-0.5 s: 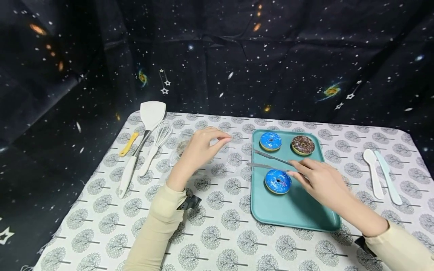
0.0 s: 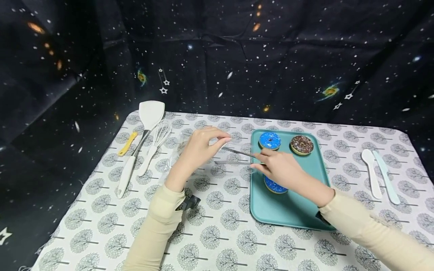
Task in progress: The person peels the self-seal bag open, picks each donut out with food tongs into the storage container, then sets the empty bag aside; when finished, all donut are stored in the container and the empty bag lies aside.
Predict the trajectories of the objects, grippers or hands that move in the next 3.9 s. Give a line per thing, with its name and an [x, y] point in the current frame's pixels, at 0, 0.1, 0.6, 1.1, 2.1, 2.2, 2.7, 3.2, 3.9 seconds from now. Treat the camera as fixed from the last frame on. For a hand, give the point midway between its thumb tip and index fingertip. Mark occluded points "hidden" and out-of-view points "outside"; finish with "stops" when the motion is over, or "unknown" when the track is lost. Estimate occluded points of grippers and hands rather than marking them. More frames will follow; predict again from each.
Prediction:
metal food tongs: [243, 157] [236, 157] [226, 155] hidden hidden hidden [238, 157] [264, 163] [313, 177]
chocolate sprinkle donut: [182, 148] [182, 148] [182, 148] [182, 148] [185, 149] [185, 149] [211, 156] [232, 157] [280, 163]
left hand: [228, 139] [228, 139] [230, 140] [232, 142] [229, 141] [229, 140] [228, 141] [227, 141] [227, 149]
right hand: [247, 160] [242, 159] [228, 156] [223, 158] [223, 157] [226, 158] [242, 160] [269, 166] [323, 183]

